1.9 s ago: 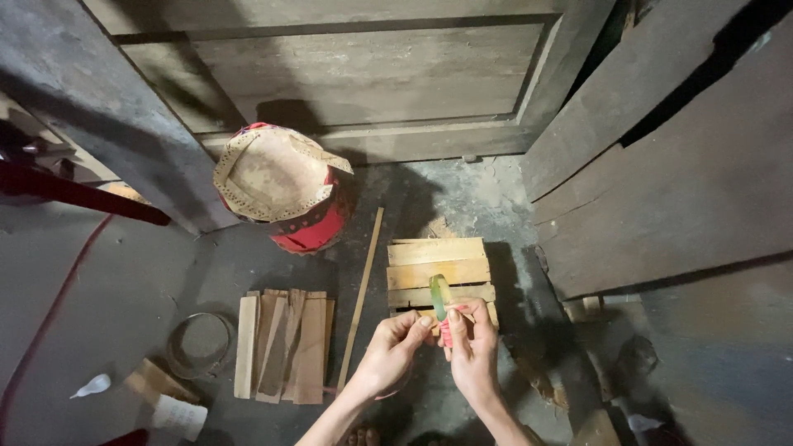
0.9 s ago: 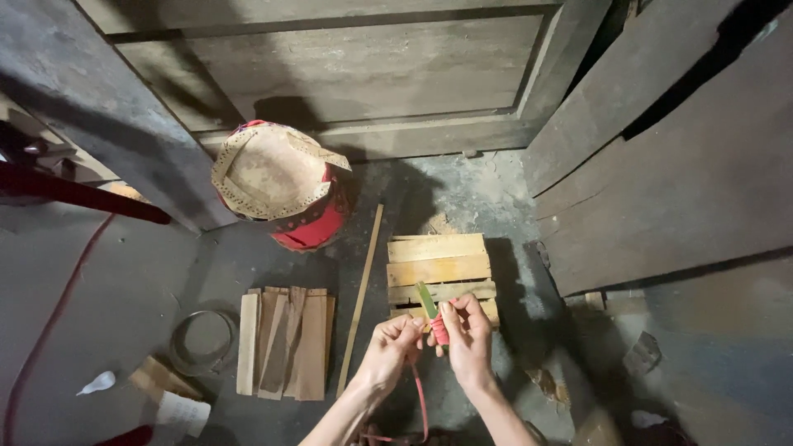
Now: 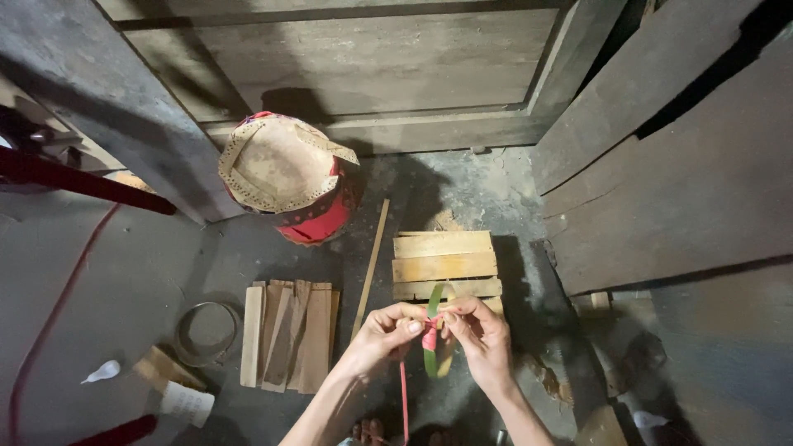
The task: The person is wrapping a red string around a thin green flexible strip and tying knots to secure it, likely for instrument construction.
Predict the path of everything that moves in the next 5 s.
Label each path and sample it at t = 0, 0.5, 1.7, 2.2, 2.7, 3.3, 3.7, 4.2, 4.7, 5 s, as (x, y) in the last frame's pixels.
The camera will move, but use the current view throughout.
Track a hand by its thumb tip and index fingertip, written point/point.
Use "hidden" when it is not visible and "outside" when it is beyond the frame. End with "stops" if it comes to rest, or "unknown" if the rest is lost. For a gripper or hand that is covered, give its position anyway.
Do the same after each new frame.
green bamboo strip hoop: (436, 330) (436, 321) (461, 315) (452, 330) (429, 352) (407, 380) (416, 355) (418, 322) (423, 316) (415, 311)
red string: (406, 362) (408, 359) (423, 326) (381, 290) (372, 284) (475, 330) (472, 357) (484, 348) (485, 348) (495, 365)
left hand: (420, 325)/(426, 319) (423, 321)/(427, 323) (415, 339)/(414, 330) (424, 322)/(428, 310) (422, 323)/(432, 319) (434, 342)/(439, 341) (431, 353)/(431, 349) (427, 342)/(421, 337) (420, 336)/(418, 316) (421, 332)/(411, 318)
right hand: (445, 321)/(442, 315) (444, 327)/(443, 319) (459, 325)/(456, 323) (462, 329)/(462, 331) (462, 334)/(459, 338) (448, 346)/(438, 348) (443, 344)/(437, 340) (436, 347)/(429, 336) (437, 345)/(437, 336) (430, 343)/(429, 331)

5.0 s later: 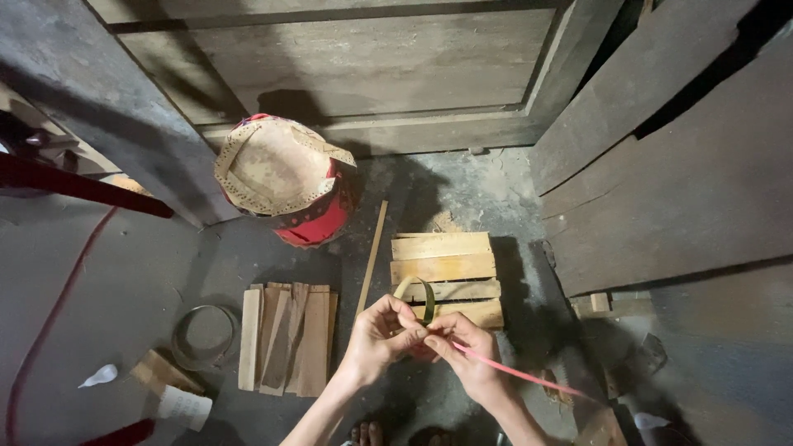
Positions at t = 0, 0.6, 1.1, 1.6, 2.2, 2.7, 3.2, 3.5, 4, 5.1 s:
green bamboo strip hoop: (415, 311) (422, 320) (411, 295) (419, 304) (407, 306) (400, 318) (402, 306) (410, 294) (419, 308) (426, 314)
red string: (496, 365) (484, 375) (461, 368) (461, 370) (463, 375) (470, 371) (474, 371) (489, 342) (529, 351) (526, 350)
left hand: (421, 332)/(411, 318) (423, 332)/(412, 324) (426, 337)/(425, 331) (423, 325)/(431, 315) (422, 330)/(429, 324) (419, 324)/(423, 321) (404, 325)/(409, 322) (415, 330)/(419, 327) (425, 334)/(425, 329) (434, 343)/(432, 331)
right hand: (430, 343)/(429, 331) (433, 338)/(433, 328) (436, 327)/(439, 316) (436, 331)/(436, 319) (434, 335)/(435, 329) (435, 330)/(439, 333) (443, 334)/(441, 338) (445, 330)/(433, 319) (431, 338)/(440, 308) (440, 333)/(439, 299)

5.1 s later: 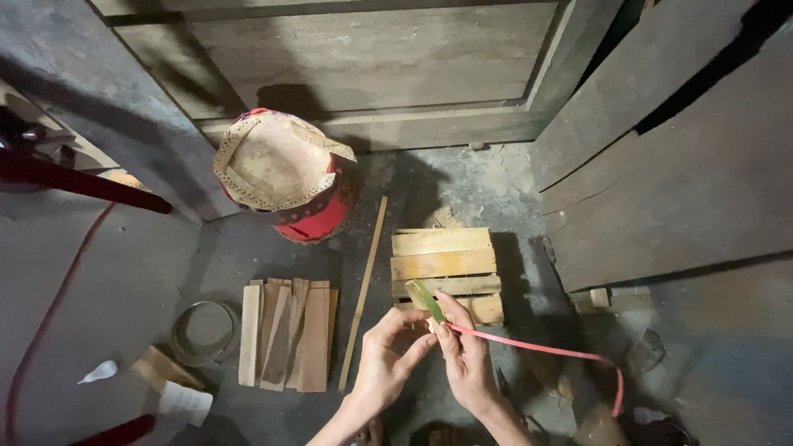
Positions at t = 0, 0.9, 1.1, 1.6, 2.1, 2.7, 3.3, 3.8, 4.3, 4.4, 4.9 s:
green bamboo strip hoop: (426, 311) (411, 325) (407, 328) (397, 343) (397, 350) (390, 345) (419, 353) (418, 376) (418, 352) (422, 345) (405, 350)
red string: (527, 346) (498, 297) (480, 296) (495, 286) (521, 276) (494, 275) (474, 292) (447, 290) (473, 282) (472, 275) (486, 290)
left hand: (435, 339)/(432, 328) (427, 340)/(430, 358) (425, 344)/(425, 369) (430, 357)/(427, 378) (444, 350)/(436, 381) (439, 351)/(420, 382) (409, 326)/(388, 355) (418, 347)/(391, 374) (418, 357)/(403, 390) (417, 357)/(408, 389) (412, 349)/(414, 380)
right hand: (441, 329)/(440, 296) (446, 320)/(431, 301) (446, 319)/(429, 299) (447, 305)/(427, 300) (447, 309)/(429, 300) (441, 304)/(426, 307) (453, 301)/(431, 293) (461, 300)/(472, 335) (471, 313)/(469, 356) (471, 315)/(469, 359) (442, 325)/(436, 322)

